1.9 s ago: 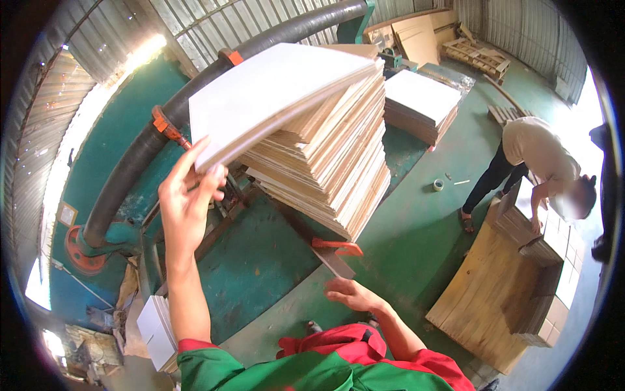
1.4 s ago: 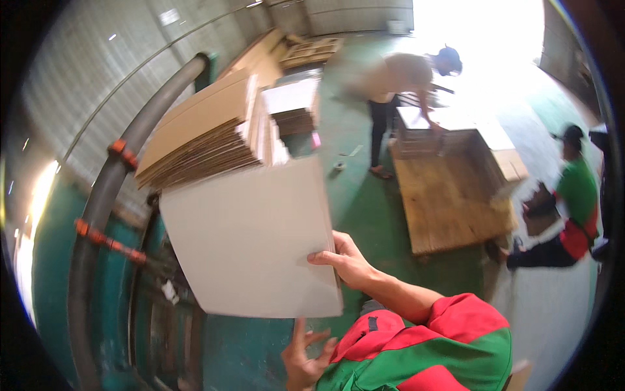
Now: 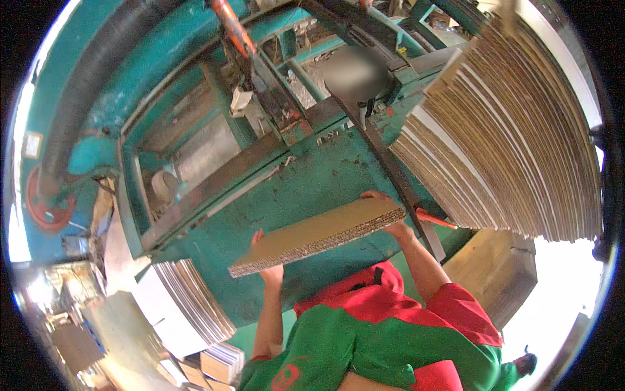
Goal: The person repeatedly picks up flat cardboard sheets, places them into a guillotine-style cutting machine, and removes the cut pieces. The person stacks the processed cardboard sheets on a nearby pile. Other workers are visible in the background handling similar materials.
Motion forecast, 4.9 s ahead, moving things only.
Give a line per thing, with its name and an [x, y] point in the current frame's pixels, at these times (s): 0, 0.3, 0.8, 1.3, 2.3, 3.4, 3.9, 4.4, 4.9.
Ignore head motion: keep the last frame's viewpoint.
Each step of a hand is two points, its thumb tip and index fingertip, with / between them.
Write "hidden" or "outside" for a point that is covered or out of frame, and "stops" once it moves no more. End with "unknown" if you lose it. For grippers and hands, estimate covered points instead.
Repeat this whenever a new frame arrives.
white-faced cardboard sheet bundle: [317, 235] [302, 184] [317, 165] [290, 119] [112, 316] [164, 308] stops
brown cardboard sheet bundle: [535, 50] [535, 50] [535, 50] [535, 50] [535, 50] [535, 50] [528, 56] [493, 228] [336, 264]
left hand: [272, 245]/[258, 233] [278, 221]/[266, 223] [295, 196]/[284, 207] [267, 141]/[254, 158] [154, 358]/[155, 357] [484, 292]/[511, 273] [577, 223]/[592, 210] [428, 374]/[446, 372] [290, 282]/[276, 259]
right hand: [361, 211]/[362, 196] [366, 191]/[365, 194] [381, 176]/[368, 190] [344, 122]/[342, 137] [337, 235]/[339, 240] [396, 297]/[397, 290] [438, 280]/[435, 272] [496, 344]/[505, 316] [389, 341]/[398, 317]

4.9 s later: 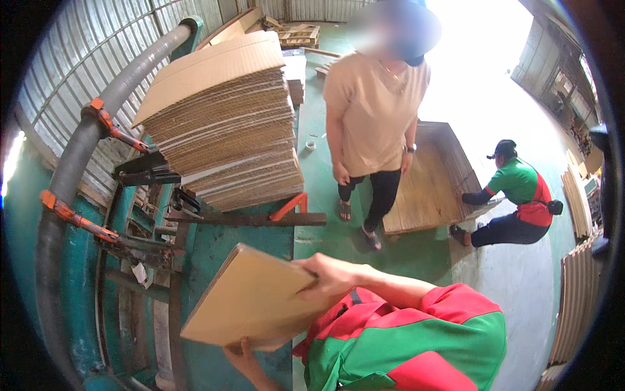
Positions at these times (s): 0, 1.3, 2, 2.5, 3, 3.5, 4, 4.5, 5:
brown cardboard sheet bundle: [256, 301] [219, 297] [202, 283] [189, 275] [198, 266] [189, 264] [184, 264] [163, 258] [187, 264]
left hand: [240, 339]/[223, 335] [214, 334]/[214, 337] [209, 316]/[199, 335] [207, 312]/[201, 330] [213, 290]/[218, 301] [212, 297]/[202, 310] [204, 296]/[196, 308] [173, 283]/[168, 297] [194, 288]/[182, 301]
right hand: [305, 296]/[289, 276] [237, 257]/[232, 254] [232, 253]/[226, 244] [229, 243]/[228, 239] [247, 225]/[250, 235] [239, 232]/[249, 246] [237, 232]/[245, 242] [199, 226]/[205, 231] [208, 255]/[215, 257]

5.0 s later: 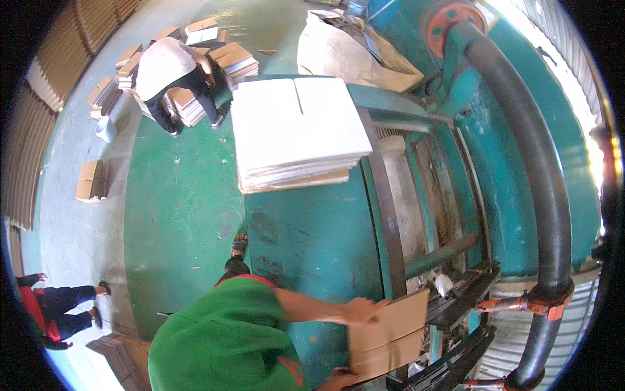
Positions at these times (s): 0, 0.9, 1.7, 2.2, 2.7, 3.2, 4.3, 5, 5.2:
brown cardboard sheet bundle: [389, 334] [286, 116] [315, 117] stops
brown cardboard sheet bundle: hidden hidden hidden hidden hidden outside [329, 325] [372, 333] [374, 334]
left hand: [375, 323]/[388, 298] [269, 149]/[253, 126] [238, 226]/[245, 207] outside unknown
right hand: [370, 340]/[363, 338] [349, 145]/[351, 150] [270, 327]/[271, 324] [254, 384]/[247, 380] [257, 385]/[253, 382] outside [329, 354]/[344, 360] [341, 368]/[334, 358] [343, 368]/[335, 358]

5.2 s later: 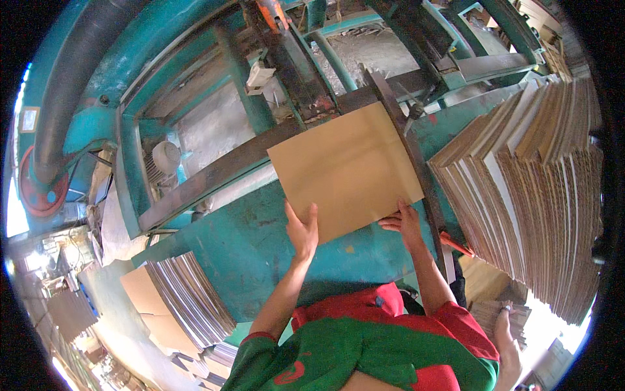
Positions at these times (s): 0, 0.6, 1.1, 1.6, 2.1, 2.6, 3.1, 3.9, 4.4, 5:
brown cardboard sheet bundle: [346, 171] [314, 106] [332, 174] outside [165, 380] outside outside outside outside hidden
brown cardboard sheet bundle: hidden hidden hidden hidden hidden hidden hidden hidden [605, 189] [586, 113]
left hand: [315, 206]/[288, 197] [286, 130]/[257, 127] [297, 211]/[273, 200] [159, 376]/[151, 380] [185, 350]/[172, 349] [163, 283]/[147, 273] [182, 278]/[169, 266] [513, 363]/[547, 357] unknown
right hand: [400, 199]/[389, 205] [367, 121]/[363, 134] [393, 205]/[387, 215] [330, 269]/[331, 271] [326, 322]/[327, 323] [373, 327]/[371, 325] [355, 353]/[353, 352] [415, 313]/[413, 311] [424, 310]/[421, 309] [402, 322]/[400, 319]

